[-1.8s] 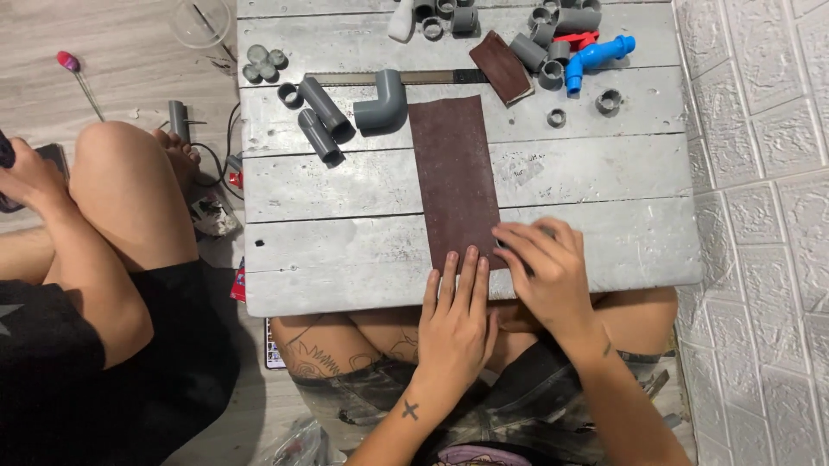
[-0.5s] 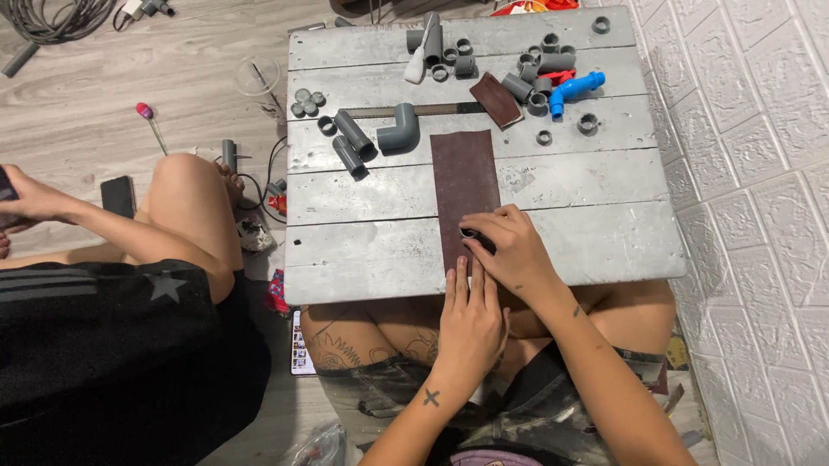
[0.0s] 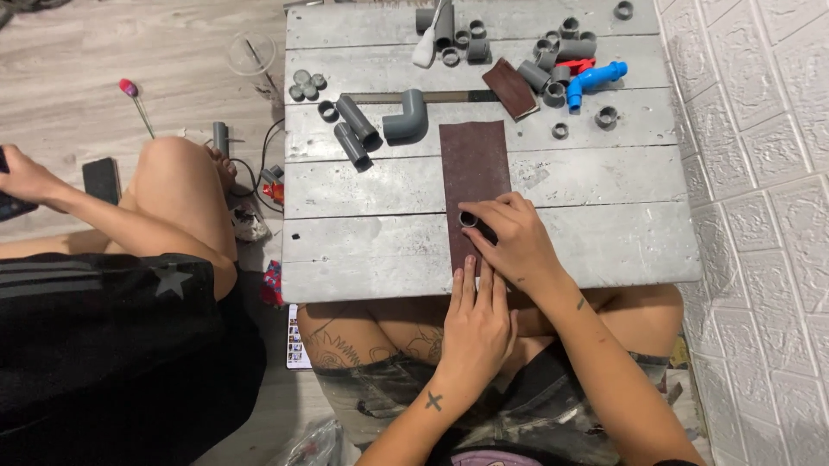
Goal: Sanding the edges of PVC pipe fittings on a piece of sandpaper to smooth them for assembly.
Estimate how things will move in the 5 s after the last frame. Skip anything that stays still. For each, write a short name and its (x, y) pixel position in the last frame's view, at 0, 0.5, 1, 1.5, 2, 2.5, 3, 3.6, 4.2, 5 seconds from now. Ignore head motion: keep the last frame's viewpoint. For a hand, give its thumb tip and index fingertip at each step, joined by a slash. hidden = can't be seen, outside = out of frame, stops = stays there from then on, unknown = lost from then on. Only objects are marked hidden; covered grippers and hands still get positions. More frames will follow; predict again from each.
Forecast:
short gray PVC pipe ring: (469, 219) (470, 226) (479, 225) (479, 225) (479, 225) (479, 225) (484, 233) (483, 234) (481, 235) (440, 127)
left hand: (510, 313)/(495, 271) (510, 310)/(494, 275) (510, 309)/(495, 263) (418, 269)/(469, 231) (385, 266)/(470, 227) (434, 338)/(478, 277) (506, 313)/(494, 272) (499, 307)/(484, 265) (506, 317)/(488, 272) (506, 313)/(486, 268)
right hand: (470, 232)/(463, 208) (479, 243)/(464, 220) (529, 256)/(521, 250) (544, 261)/(536, 258) (528, 229)/(539, 224) (545, 214)/(569, 161) (486, 251)/(475, 226) (478, 252)/(473, 239) (480, 251)/(478, 248) (441, 137)/(443, 136)

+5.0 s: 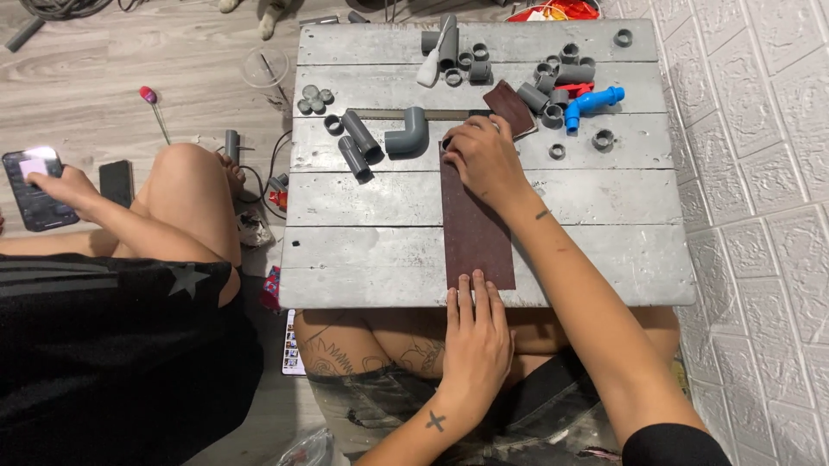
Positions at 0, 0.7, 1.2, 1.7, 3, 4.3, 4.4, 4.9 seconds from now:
short gray PVC pipe ring: (448, 145) (485, 245) (470, 181) (473, 147) (495, 168) (501, 231) (496, 217) (481, 157)
right hand: (448, 154)/(450, 153) (487, 258)/(485, 246) (472, 190)/(463, 174) (471, 154)/(464, 138) (494, 174)/(487, 156) (501, 240)/(502, 237) (498, 226)/(498, 221) (490, 167)/(490, 158)

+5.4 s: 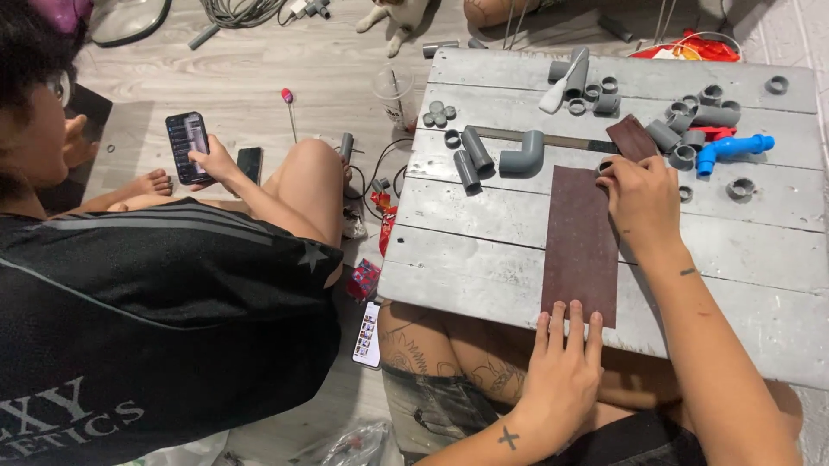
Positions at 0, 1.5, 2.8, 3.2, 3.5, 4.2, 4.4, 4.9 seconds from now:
short gray PVC pipe ring: (605, 168) (626, 167) (625, 161) (620, 262) (620, 198) (705, 286) (649, 288) (632, 274)
large maroon sandpaper sheet: (582, 245) (582, 245) (582, 245) (582, 245) (582, 245) (610, 262) (611, 263) (614, 255)
left hand: (592, 365)/(595, 315) (606, 371)/(601, 316) (603, 367)/(598, 311) (605, 371)/(599, 318) (598, 373)/(602, 321) (592, 333)/(580, 308) (604, 342)/(592, 308) (625, 379)/(628, 330)
right hand: (605, 179)/(606, 171) (626, 177)/(628, 167) (621, 168)/(630, 164) (623, 273)/(620, 253) (622, 208)/(623, 201) (698, 292)/(703, 288) (646, 305)/(646, 289) (632, 288)/(631, 283)

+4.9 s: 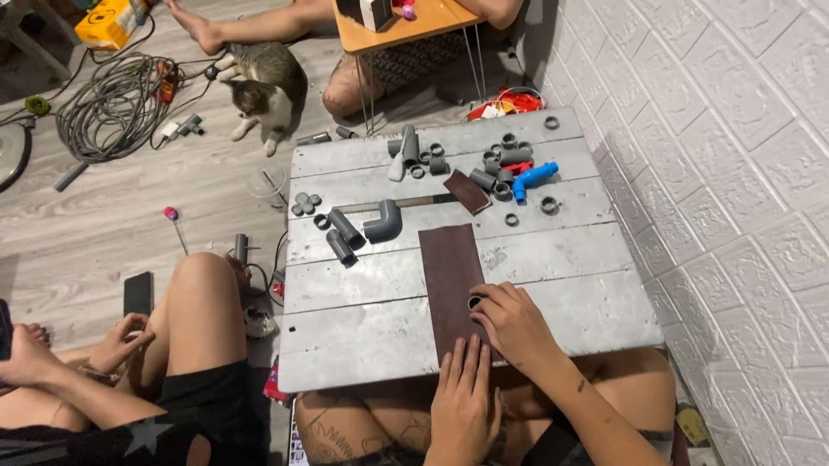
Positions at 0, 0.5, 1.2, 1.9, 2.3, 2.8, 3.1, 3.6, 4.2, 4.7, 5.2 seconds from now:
short gray PVC pipe ring: (475, 303) (473, 289) (525, 318) (538, 322) (547, 319) (522, 311) (507, 308) (464, 299) (443, 290) (455, 285) (445, 274)
large maroon sandpaper sheet: (456, 291) (456, 291) (457, 294) (450, 235) (455, 297) (446, 284) (430, 294) (438, 285) (441, 275) (449, 287) (449, 287)
left hand: (497, 393)/(485, 350) (496, 390)/(483, 350) (464, 363)/(471, 351) (431, 232)/(434, 234) (432, 327)/(442, 325) (373, 327)/(398, 311) (493, 327)/(470, 296) (465, 343)/(449, 337) (475, 361)/(470, 334) (482, 364)/(473, 339) (483, 363)/(474, 336)
right hand: (479, 314)/(477, 310) (474, 299)/(473, 291) (519, 314)/(518, 306) (534, 327)/(536, 313) (542, 323)/(543, 311) (521, 318)/(518, 300) (504, 315)/(505, 300) (461, 307)/(456, 290) (442, 294)/(439, 281) (449, 290)/(448, 276) (440, 279)/(440, 267)

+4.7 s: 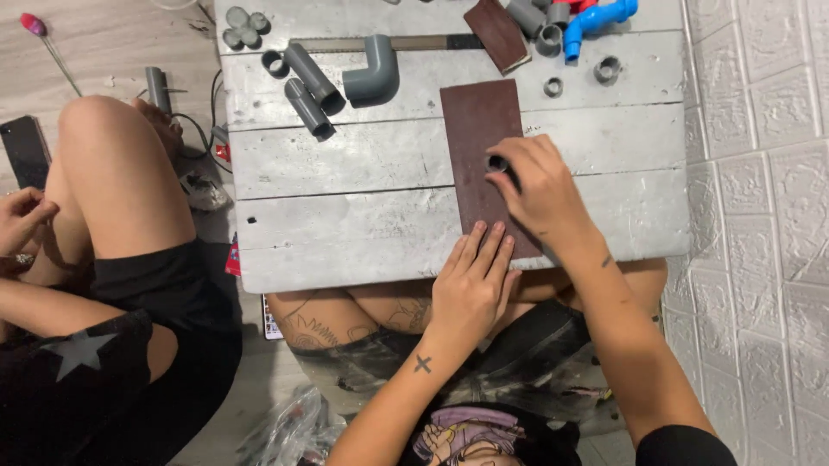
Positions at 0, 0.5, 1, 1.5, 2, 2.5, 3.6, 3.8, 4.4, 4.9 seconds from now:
short gray PVC pipe ring: (497, 163) (484, 146) (475, 133) (486, 110) (535, 186) (561, 243) (457, 17) (467, 23) (469, 17) (478, 21)
small maroon sanding block: (497, 35) (497, 35) (497, 35) (497, 35) (497, 35) (497, 35) (506, 14) (491, 18) (477, 27) (484, 29)
left hand: (517, 265)/(511, 236) (520, 264)/(514, 233) (517, 267)/(512, 237) (520, 267)/(515, 238) (511, 265)/(501, 237) (460, 250)/(457, 245) (452, 34)/outside (467, 36)/(464, 3) (460, 19)/outside (482, 31)/outside
right hand: (487, 170)/(490, 149) (476, 153)/(478, 134) (480, 144)/(471, 122) (487, 120)/(480, 100) (525, 217)/(540, 173) (546, 278)/(575, 233) (531, 28)/(532, 34) (521, 26)/(531, 39) (485, 54)/outside (489, 59)/outside

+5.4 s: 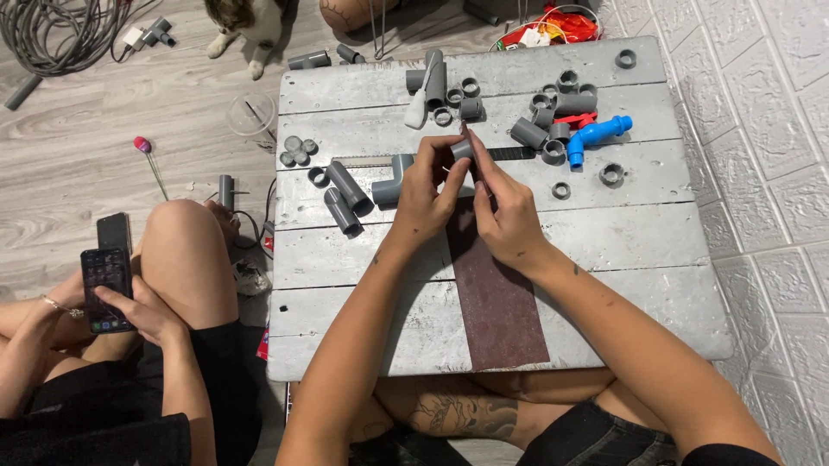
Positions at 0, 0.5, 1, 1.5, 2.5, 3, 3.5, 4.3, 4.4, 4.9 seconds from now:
short gray PVC pipe ring: (462, 151) (461, 150) (456, 143) (458, 146) (480, 160) (458, 183) (461, 171) (484, 157) (481, 149) (475, 144)
small maroon sanding block: (470, 149) (469, 145) (468, 151) (468, 147) (489, 139) (466, 161) (466, 153) (504, 132) (504, 137) (486, 144)
right hand: (482, 183)/(471, 137) (481, 179)/(470, 134) (476, 185)/(466, 139) (476, 184)/(467, 133) (475, 170)/(477, 139) (452, 187)/(452, 160) (457, 177)/(457, 151) (492, 160)/(485, 130) (496, 161)/(500, 119) (490, 171)/(486, 124)

